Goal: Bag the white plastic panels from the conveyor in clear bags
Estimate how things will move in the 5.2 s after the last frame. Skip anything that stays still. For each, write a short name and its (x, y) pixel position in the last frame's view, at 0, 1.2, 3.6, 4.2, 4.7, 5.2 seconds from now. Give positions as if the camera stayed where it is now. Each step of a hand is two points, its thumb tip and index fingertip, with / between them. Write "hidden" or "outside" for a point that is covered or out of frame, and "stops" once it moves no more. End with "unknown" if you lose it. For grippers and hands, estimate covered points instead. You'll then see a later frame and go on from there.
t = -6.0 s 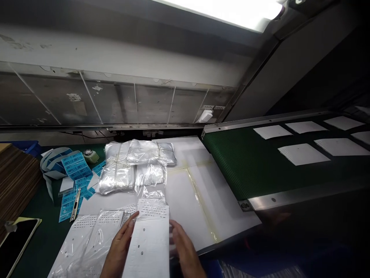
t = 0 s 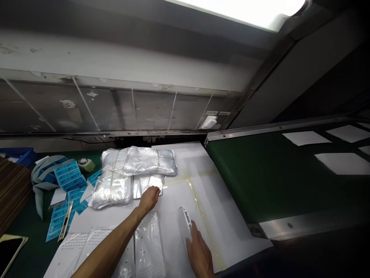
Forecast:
white plastic panel: (186, 230) (171, 209) outside outside (141, 257) (145, 250)
stack of bagged white panels: (104, 251) (104, 251) (104, 251) (104, 251) (104, 251) outside
clear plastic bag: (147, 185) (149, 185) outside (146, 276) (145, 256) (146, 253)
left hand: (161, 192)/(159, 193) (153, 186)/(153, 188) unknown
right hand: (190, 237)/(192, 221) (173, 209)/(172, 205) outside unknown

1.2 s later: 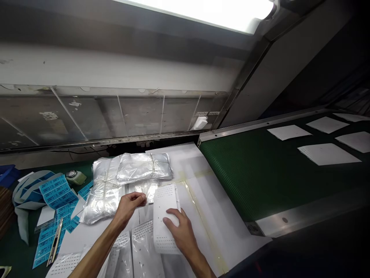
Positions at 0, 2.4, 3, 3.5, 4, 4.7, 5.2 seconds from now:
white plastic panel: (166, 218) outside outside (138, 273) (143, 263) outside outside
stack of bagged white panels: (107, 259) (107, 259) (107, 259) (107, 259) outside outside outside
clear plastic bag: (143, 192) outside outside (143, 269) (145, 265) outside outside
right hand: (168, 218)/(167, 213) outside unknown

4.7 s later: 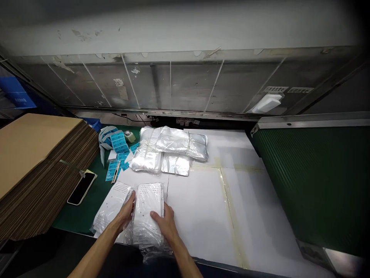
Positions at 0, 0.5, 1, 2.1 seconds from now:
white plastic panel: (149, 214) outside hidden outside
stack of bagged white panels: (138, 220) outside hidden outside
clear plastic bag: (149, 218) outside hidden outside
left hand: (137, 192)/(144, 196) (223, 260)/(217, 248) unknown

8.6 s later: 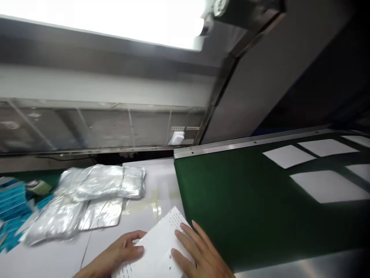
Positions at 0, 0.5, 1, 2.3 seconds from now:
white plastic panel: (157, 249) (143, 247) (143, 256) (113, 233)
left hand: (144, 244)/(153, 235) (107, 245)/(112, 242) (111, 217)/(110, 217) (98, 202)/(101, 206)
right hand: (187, 270)/(176, 250) (142, 260)/(149, 244) (153, 274)/(151, 253) (119, 231)/(126, 214)

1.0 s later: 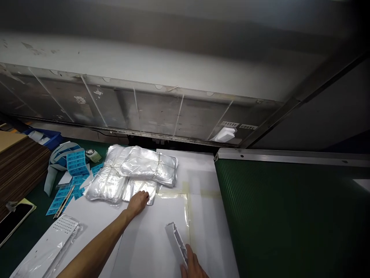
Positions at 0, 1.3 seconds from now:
white plastic panel: (177, 244) (157, 217)
left hand: (150, 199)/(148, 198) (145, 185)/(145, 188)
right hand: (187, 265)/(185, 244) (163, 218)/(167, 203)

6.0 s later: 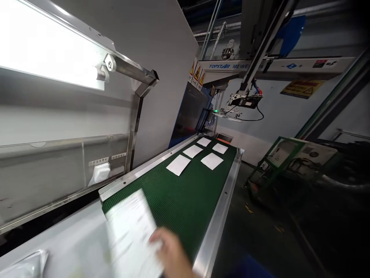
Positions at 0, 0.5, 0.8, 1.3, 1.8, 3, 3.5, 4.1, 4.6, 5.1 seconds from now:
white plastic panel: (134, 236) outside hidden hidden hidden hidden hidden hidden hidden hidden
white plastic panel: (178, 164) (151, 221) outside hidden hidden outside outside outside outside hidden

